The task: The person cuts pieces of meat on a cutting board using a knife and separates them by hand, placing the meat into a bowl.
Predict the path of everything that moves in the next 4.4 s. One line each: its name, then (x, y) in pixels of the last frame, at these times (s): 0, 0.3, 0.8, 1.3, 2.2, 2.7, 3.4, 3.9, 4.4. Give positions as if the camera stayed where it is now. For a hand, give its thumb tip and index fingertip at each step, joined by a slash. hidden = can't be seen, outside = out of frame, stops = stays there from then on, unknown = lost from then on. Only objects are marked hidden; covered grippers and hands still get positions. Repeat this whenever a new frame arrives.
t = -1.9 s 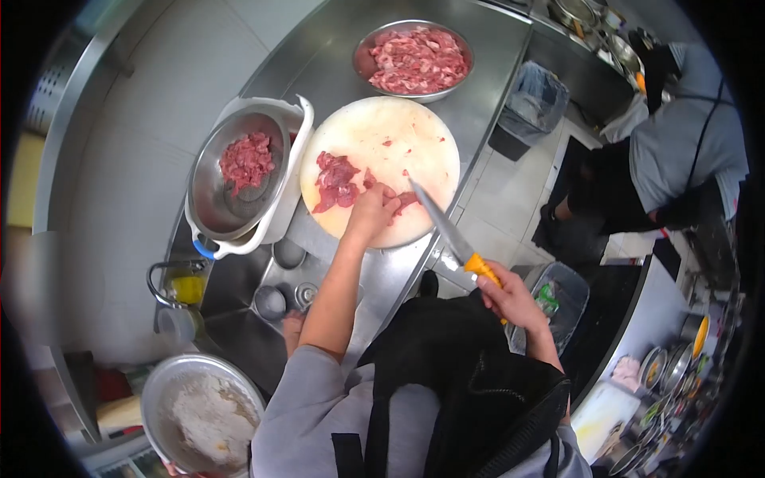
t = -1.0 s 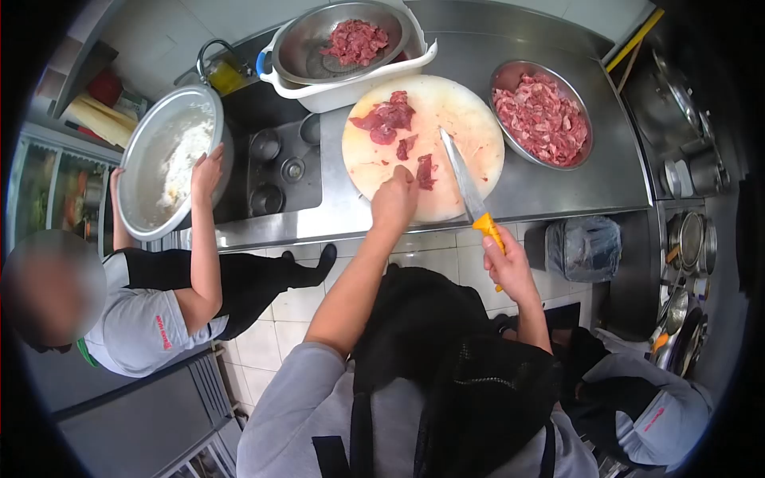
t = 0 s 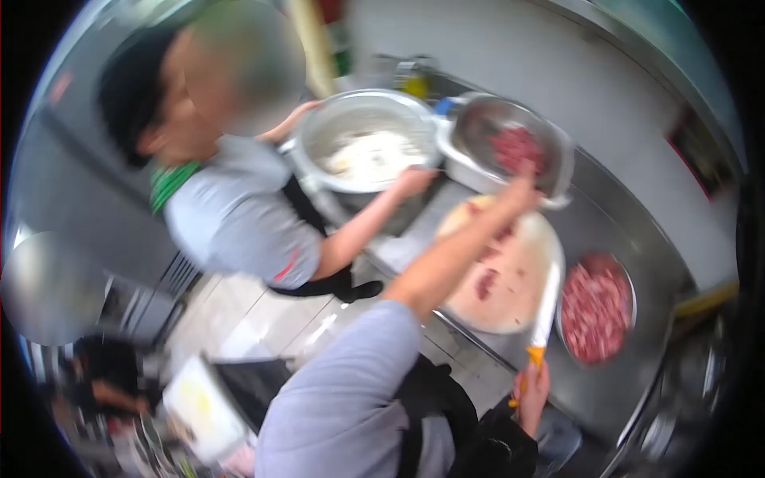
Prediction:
knife with yellow handle: (541, 329) (548, 330) (550, 318) (518, 323) (490, 299) (446, 326) (418, 342) (416, 344) (413, 335)
round white cutting board: (497, 265) (497, 265) (497, 265) (497, 265) (450, 258) stops
oblong piece of red meat: (485, 284) (485, 284) (485, 284) (485, 284) (485, 284) (485, 284) (428, 285) stops
left hand: (539, 196)/(529, 166) (485, 193)/(473, 182) (480, 156)/(466, 154) (478, 153)/(463, 153) (364, 291)/(374, 260) (380, 290)/(387, 284) (407, 291)/(412, 284) (415, 287)/(417, 282) (415, 288)/(419, 285)
right hand: (531, 362)/(527, 357) (544, 361)/(540, 354) (540, 347)/(539, 339) (504, 355)/(505, 346) (469, 333)/(476, 322) (424, 357)/(434, 349) (404, 370)/(416, 363) (404, 373)/(412, 368) (404, 360)/(403, 366)

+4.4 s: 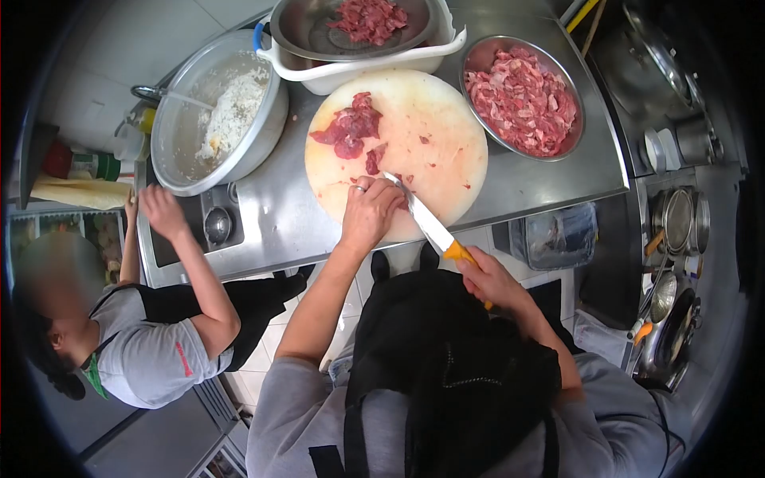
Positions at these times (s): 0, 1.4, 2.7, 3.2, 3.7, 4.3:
knife with yellow handle: (440, 238) (508, 236) (465, 241) (502, 220) (488, 203) (437, 243)
small strip of red meat: (375, 158) (375, 158) (379, 194) (346, 6) hidden hidden
rounded piece of red meat: hidden hidden hidden hidden (353, 138) (379, 202)
left hand: (398, 201)/(399, 195) (366, 125)/(352, 127) (392, 194)/(388, 187) outside (363, 142)/(347, 135) (362, 204)/(348, 199)
right hand: (458, 264)/(460, 269) (526, 272)/(517, 261) (482, 273)/(475, 259) (513, 253)/(505, 241) (505, 236)/(497, 225) (463, 270)/(455, 258)

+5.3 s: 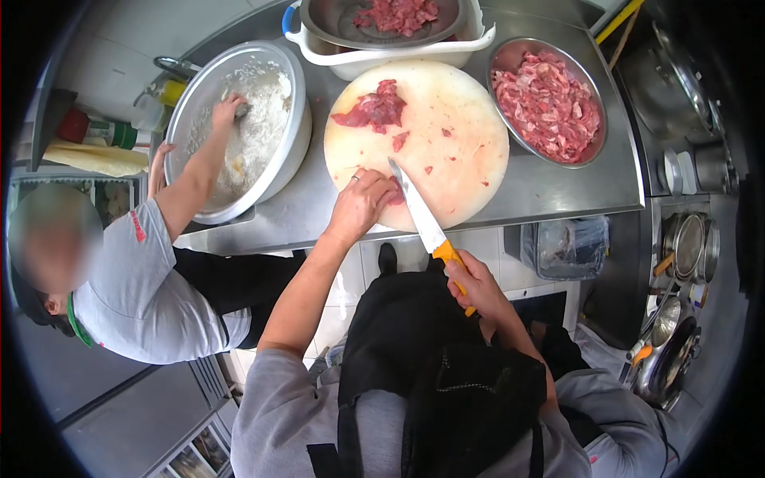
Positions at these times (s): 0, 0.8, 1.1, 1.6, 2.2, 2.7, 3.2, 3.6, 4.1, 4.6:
knife with yellow handle: (433, 235) (431, 239) (435, 246) (483, 273) (523, 212) (523, 208) (522, 216) (467, 238) (503, 216) (531, 218)
rounded piece of red meat: (394, 191) (393, 192) (397, 188) (399, 176) (395, 2) hidden hidden hidden hidden hidden
left hand: (392, 194)/(392, 187) (395, 196)/(395, 191) (395, 194)/(395, 189) (403, 192)/(406, 182) (406, 1)/outside (399, 110)/(400, 98) (393, 139)/(392, 122) (390, 92)/(386, 95) (393, 80)/(384, 90) (451, 152)/(454, 144)
right hand: (450, 264)/(443, 266) (449, 262)/(443, 267) (454, 271)/(449, 272) (504, 300)/(498, 297) (546, 242)/(536, 234) (540, 245)/(532, 232) (532, 257)/(528, 239) (488, 272)/(486, 250) (513, 248)/(514, 233) (538, 254)/(535, 237)

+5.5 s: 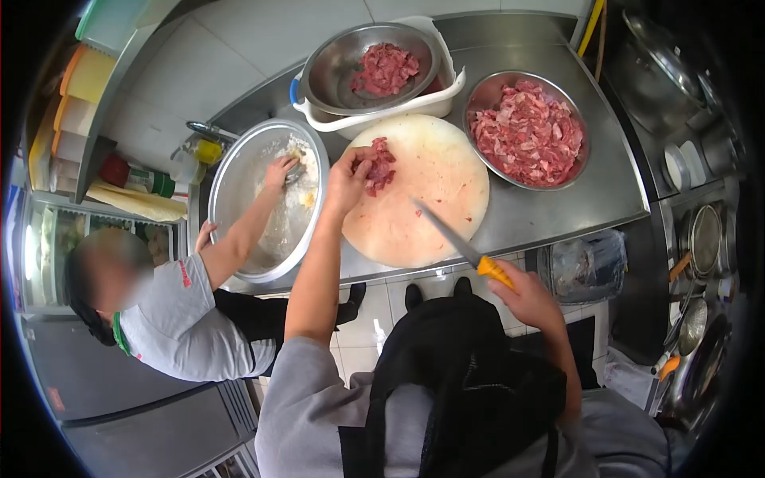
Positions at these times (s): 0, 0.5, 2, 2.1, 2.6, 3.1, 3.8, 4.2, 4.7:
knife with yellow handle: (472, 256) (480, 234) (464, 249) (463, 252) (475, 244) (509, 250) (499, 239) (489, 254) (496, 247)
dark red chunk of meat: (379, 177) (381, 186) (425, 182) (425, 182) (425, 182) (425, 182) (419, 220) (420, 219) (409, 216)
left hand: (367, 161)/(373, 153) (401, 198)/(400, 183) (386, 230)/(387, 222) (380, 236)/(382, 229) (387, 201)/(385, 197) (377, 82)/(376, 60) (416, 244)/(420, 229) (421, 239)/(421, 227) (459, 239)/(457, 205)
right hand: (491, 282)/(491, 260) (492, 261)/(497, 243) (480, 274)/(484, 253) (480, 276)/(484, 255) (491, 270)/(496, 246) (520, 280)/(527, 260) (512, 268)/(518, 246) (501, 283)/(504, 265) (504, 280)/(509, 261)

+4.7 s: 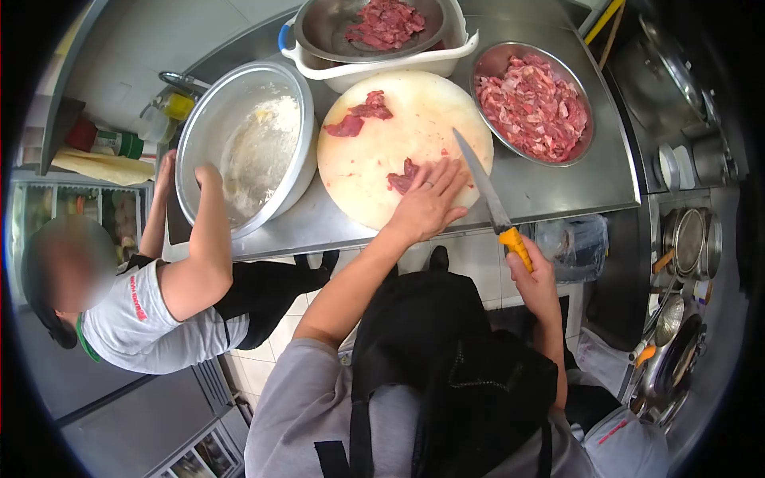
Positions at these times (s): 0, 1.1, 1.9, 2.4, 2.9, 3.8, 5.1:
knife with yellow handle: (501, 219) (453, 243) (438, 229) (449, 244) (457, 256) (483, 245) (461, 243)
dark red chunk of meat: (405, 178) (415, 188) (418, 181) stops
left hand: (459, 207)/(460, 170) (397, 187)/(387, 175) (403, 189)/(401, 183) (399, 185)/(397, 180) (398, 183)/(398, 176) (403, 129)/(400, 124) (413, 185)/(412, 178)
right hand: (510, 255)/(513, 235) (463, 275)/(468, 257) (449, 257)/(452, 249) (462, 272)/(469, 261) (466, 283)/(472, 284) (491, 278)/(489, 267) (473, 269)/(479, 269)

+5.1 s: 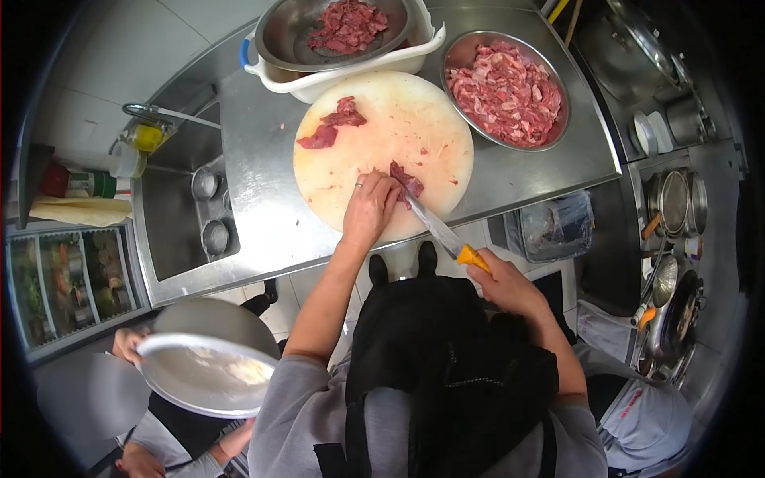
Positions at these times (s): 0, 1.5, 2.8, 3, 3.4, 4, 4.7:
knife with yellow handle: (454, 244) (461, 228) (433, 212) (445, 228) (469, 257) (488, 250) (500, 244)
left hand: (396, 191)/(395, 184) (402, 193)/(400, 184) (400, 191)/(400, 187) (402, 192)/(402, 186) (395, 179)/(397, 169) (357, 158)/(350, 155) (359, 52)/(354, 41)
right hand: (470, 268)/(475, 267) (482, 253)/(482, 239) (450, 234)/(455, 228) (460, 253)/(464, 249) (485, 280)/(491, 275) (506, 281)/(507, 273) (512, 278)/(508, 273)

